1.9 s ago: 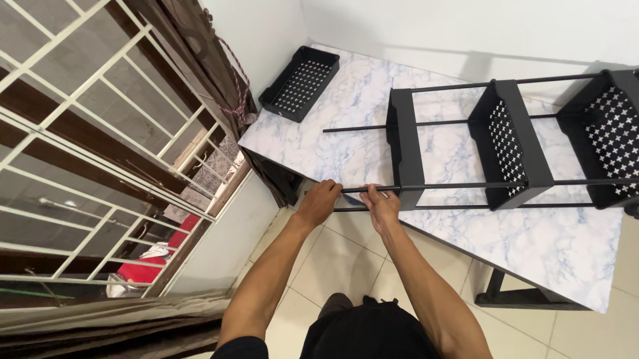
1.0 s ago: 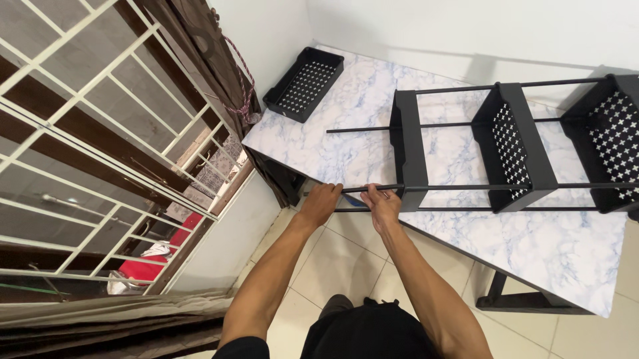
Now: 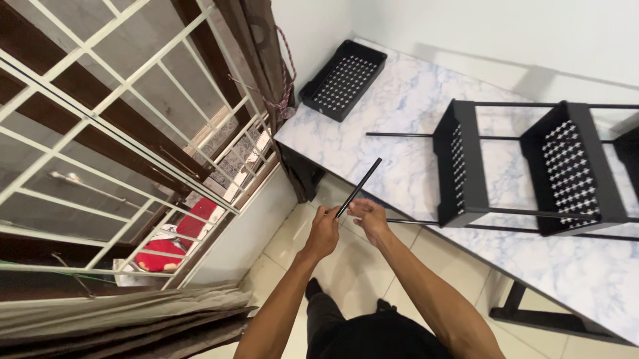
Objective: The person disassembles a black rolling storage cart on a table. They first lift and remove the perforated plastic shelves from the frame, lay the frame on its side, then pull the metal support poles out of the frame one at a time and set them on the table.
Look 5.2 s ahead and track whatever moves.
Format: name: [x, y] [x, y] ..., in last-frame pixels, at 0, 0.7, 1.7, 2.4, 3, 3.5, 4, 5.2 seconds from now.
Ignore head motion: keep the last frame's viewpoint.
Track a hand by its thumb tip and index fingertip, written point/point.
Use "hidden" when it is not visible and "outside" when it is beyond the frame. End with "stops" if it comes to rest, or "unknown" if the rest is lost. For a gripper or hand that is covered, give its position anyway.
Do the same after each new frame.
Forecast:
black metal pole: [356, 189] [314, 142] [339, 73] [336, 73] [329, 76] [329, 76] [329, 76] hidden
black metal pole: [399, 221] [399, 221] [399, 221] [399, 221] [399, 221] [399, 221] [399, 221] [412, 236]
left hand: [336, 219]/[341, 205] [298, 171]/[298, 163] [328, 89]/[327, 87] [322, 99]/[325, 96] [316, 101]/[322, 96] [303, 168]/[307, 163] [318, 208]/[320, 205] [419, 251]/[412, 228]
right hand: [352, 205]/[352, 203] [311, 167]/[310, 167] [341, 85]/[333, 95] [338, 90]/[330, 106] [347, 90]/[337, 102] [345, 158]/[338, 168] [406, 226]/[401, 233] [480, 235]/[486, 233]

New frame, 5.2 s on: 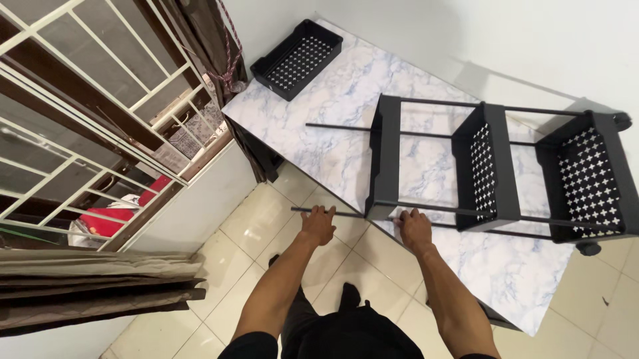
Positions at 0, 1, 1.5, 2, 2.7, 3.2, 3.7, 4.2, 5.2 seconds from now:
black metal pole: [329, 212] [306, 190] [304, 151] [307, 117] [307, 117] [308, 118] [315, 123] stops
black rolling storage cart frame: [489, 170] [491, 164] [505, 142] [494, 133] [484, 120] [478, 131] [472, 138] stops
left hand: [334, 228]/[332, 206] [323, 194]/[320, 193] [323, 154]/[325, 153] [329, 121]/[330, 119] [329, 120]/[332, 118] [320, 123]/[315, 117] [310, 125]/[310, 126] [303, 126]/[308, 130] [308, 130]/[302, 125]
right hand: [395, 219]/[402, 218] [377, 198]/[401, 204] [386, 157]/[416, 165] [391, 122]/[420, 134] [396, 119]/[419, 130] [332, 136]/[333, 146] [356, 125]/[357, 121] [354, 129]/[358, 124] [354, 123]/[355, 125]

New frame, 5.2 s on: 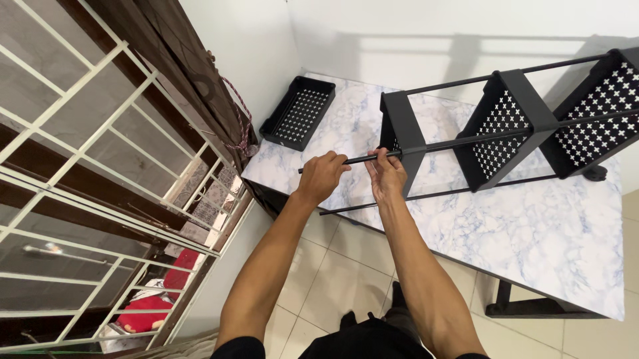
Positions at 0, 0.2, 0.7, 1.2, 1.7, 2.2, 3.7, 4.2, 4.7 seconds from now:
left hand: [350, 167]/[342, 165] [345, 163]/[343, 167] [347, 165]/[346, 162] [348, 169]/[345, 163] [347, 168]/[345, 162] [344, 166]/[343, 163] [337, 165]/[343, 166] [340, 166]/[342, 167] [344, 166]/[341, 166]

